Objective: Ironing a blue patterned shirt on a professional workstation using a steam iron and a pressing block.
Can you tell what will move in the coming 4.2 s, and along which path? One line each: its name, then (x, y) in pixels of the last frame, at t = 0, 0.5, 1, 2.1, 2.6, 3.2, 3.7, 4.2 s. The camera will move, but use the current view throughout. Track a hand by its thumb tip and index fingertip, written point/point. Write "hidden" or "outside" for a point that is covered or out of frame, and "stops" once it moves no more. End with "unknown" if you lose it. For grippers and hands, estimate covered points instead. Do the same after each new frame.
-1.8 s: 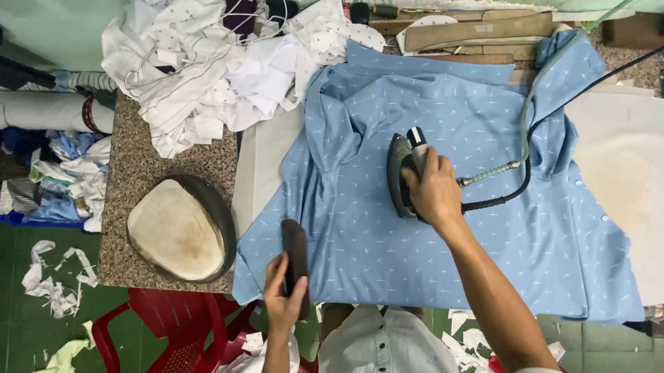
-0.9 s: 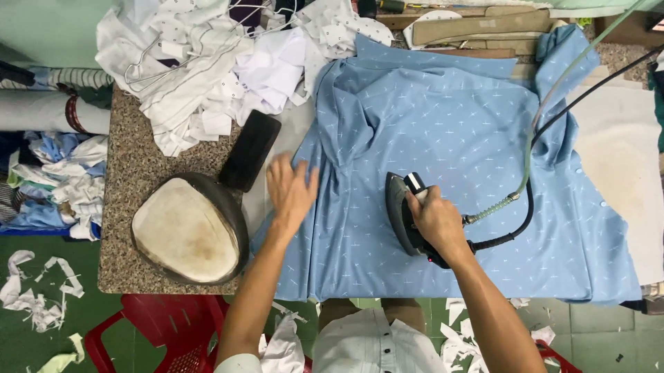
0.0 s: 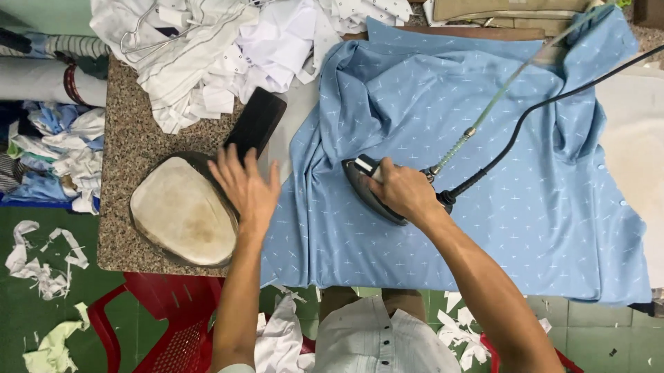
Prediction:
steam iron: (382, 191) (393, 185) (390, 191) outside outside hidden hidden hidden
dark pressing block: (254, 124) (257, 124) (254, 220) (513, 191) (507, 191) (445, 182) (275, 123) (273, 132)
blue patterned shirt: (456, 166) (456, 166) (456, 166) (456, 166) (456, 166) (456, 166) (438, 156) (432, 166)
left hand: (274, 160)/(252, 150) (271, 143)/(251, 120) (241, 221)/(245, 217) (504, 208)/(507, 187) (500, 208)/(503, 186) (449, 203)/(437, 180) (284, 146)/(271, 124) (171, 228)/(153, 252)
right hand: (367, 180)/(386, 175) (382, 174)/(402, 168) (365, 198)/(381, 183) outside outside (601, 149)/(617, 134) (444, 53)/(446, 41) (445, 50)/(447, 46)

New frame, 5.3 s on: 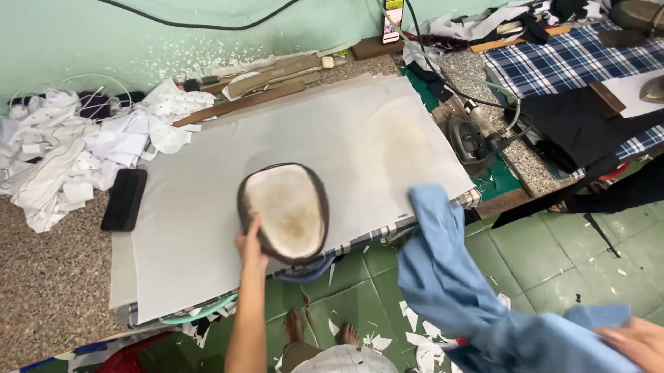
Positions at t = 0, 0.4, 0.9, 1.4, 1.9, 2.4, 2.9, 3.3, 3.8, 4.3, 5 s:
blue patterned shirt: (493, 316) (432, 325) (343, 309) (298, 310) (286, 174) (298, 202) (284, 203) (287, 209) (288, 212) (307, 224) (309, 224)
left hand: (260, 210)/(254, 215) (291, 249)/(275, 232) (319, 345)/(313, 315) (192, 332)/(194, 333) (210, 135)/(190, 121) (230, 272)/(213, 277) (112, 238)/(103, 221) (300, 283)/(273, 274) (281, 287)/(282, 285) (329, 319)/(323, 317) (266, 203)/(265, 191)
right hand: (610, 360)/(616, 321) (445, 268)/(445, 256) (377, 309)/(375, 301) (409, 259)/(400, 256) (354, 128)/(363, 102) (380, 197)/(383, 178) (367, 218)/(371, 199) (353, 192)/(353, 181) (340, 181)/(344, 181) (394, 189)/(394, 192) (328, 194)/(334, 196)

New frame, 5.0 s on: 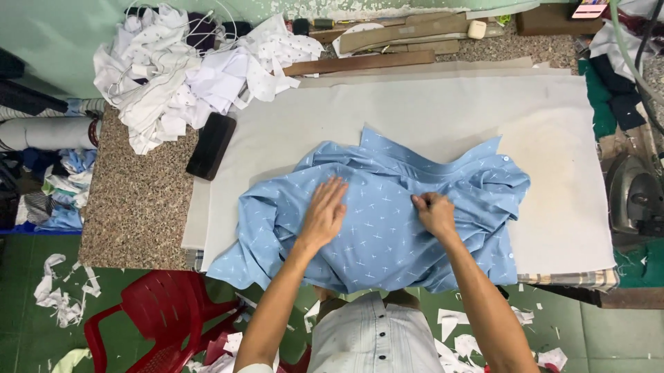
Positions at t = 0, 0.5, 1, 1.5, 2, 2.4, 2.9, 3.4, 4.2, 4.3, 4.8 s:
steam iron: (635, 197) (635, 197) (635, 197) (631, 194) (625, 211) (385, 240) (387, 206) (388, 253) (373, 179) (372, 180) (404, 188)
dark pressing block: (211, 146) (211, 146) (211, 146) (211, 146) (211, 146) (211, 146) (211, 146) (211, 146) (243, 270) (259, 288) (265, 308)
left hand: (345, 203)/(348, 183) (367, 204)/(361, 180) (482, 243)/(478, 212) (475, 236)/(472, 206) (343, 216)/(336, 173) (328, 236)/(337, 173) (329, 238)/(337, 175) (323, 227)/(333, 171) (219, 281)/(247, 254) (237, 299)/(263, 271) (243, 307)/(272, 281)
right hand: (412, 196)/(417, 199) (392, 218)/(401, 197) (599, 224)/(630, 217) (645, 176)/(653, 180) (650, 187)/(649, 216) (378, 233)/(406, 228) (388, 182)/(409, 192) (392, 227)/(416, 242) (349, 173)/(365, 158) (348, 172)/(364, 158) (379, 171)/(398, 164)

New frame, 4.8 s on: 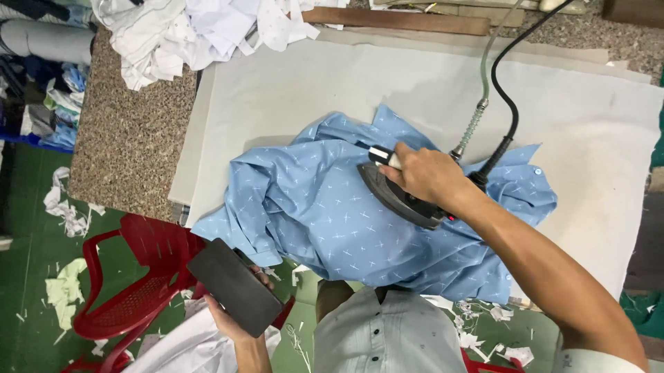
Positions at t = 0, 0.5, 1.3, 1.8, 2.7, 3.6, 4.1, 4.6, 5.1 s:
steam iron: (405, 191) (581, 285) (591, 224) stops
dark pressing block: (236, 287) (368, 180) (378, 182) (344, 212) (246, 98) stops
blue patterned shirt: (373, 212) (373, 212) (373, 212) (373, 212) (376, 205) (391, 200) (385, 199) stops
left hand: (213, 282)/(249, 257) (373, 197)/(377, 170) (386, 198)/(388, 171) (340, 231)/(362, 213) (294, 153)/(290, 152) (317, 228)/(309, 212) (362, 282)/(367, 251) (369, 238)/(372, 207) (392, 237)/(409, 209)
right hand: (381, 168)/(405, 162) (589, 262)/(612, 272) (592, 263)/(629, 234) (484, 247)/(517, 239) (418, 206)/(419, 209) (438, 226)/(457, 216) (464, 202)/(475, 203) (390, 229)/(416, 221) (366, 263)/(389, 256)

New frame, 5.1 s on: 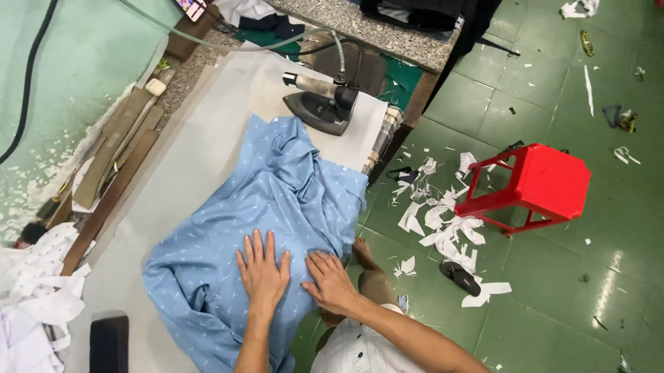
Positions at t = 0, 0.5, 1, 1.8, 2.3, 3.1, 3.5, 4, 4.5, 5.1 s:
steam iron: (320, 109) (320, 109) (325, 103) (246, 289) (237, 277) (252, 281) (246, 284) (244, 285) (247, 241) (355, 138)
dark pressing block: (109, 347) (109, 347) (109, 347) (109, 347) (109, 347) (109, 347) (108, 356) outside outside (242, 218)
left hand: (286, 253)/(268, 232) (309, 248)/(285, 231) (288, 256)/(259, 257) (307, 295)/(281, 307) (318, 283)/(290, 305) (146, 334)/(98, 354) (137, 328)/(96, 341) (156, 364)/(122, 369) outside (262, 228)/(234, 215)
right hand: (303, 284)/(306, 260) (340, 143)/(341, 123) (305, 93)/(311, 87) (241, 319)/(234, 289) (235, 301)/(225, 281) (235, 295)/(244, 271) (234, 298)/(242, 277) (234, 298)/(241, 275) (240, 257)/(243, 233) (342, 135)/(349, 122)

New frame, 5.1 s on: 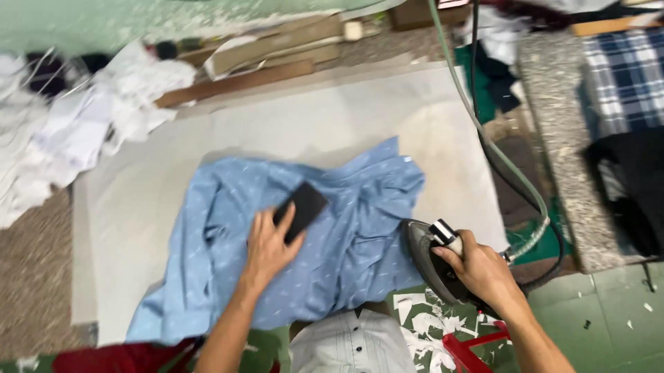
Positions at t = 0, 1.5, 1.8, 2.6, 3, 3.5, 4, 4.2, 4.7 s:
steam iron: (446, 264) (460, 202) stops
dark pressing block: (296, 214) (341, 118) stops
blue patterned shirt: (296, 243) (296, 241) (278, 244) (253, 245) (265, 248) (265, 257) (258, 264) stops
left hand: (301, 234)/(293, 205) (221, 218)/(227, 220) (114, 243)/(125, 226) (219, 320)/(207, 304) (249, 330)/(227, 302) (232, 347)/(225, 337) (227, 224)/(218, 211) (245, 248)/(225, 225) (350, 292)/(337, 253)
right hand: (439, 251)/(457, 241) (317, 315)/(317, 308) (239, 363)/(252, 365) (320, 303)/(333, 292) (351, 306)/(342, 303) (351, 332)/(353, 323) (310, 258)/(321, 235) (406, 238)/(421, 223) (471, 181)/(480, 172)

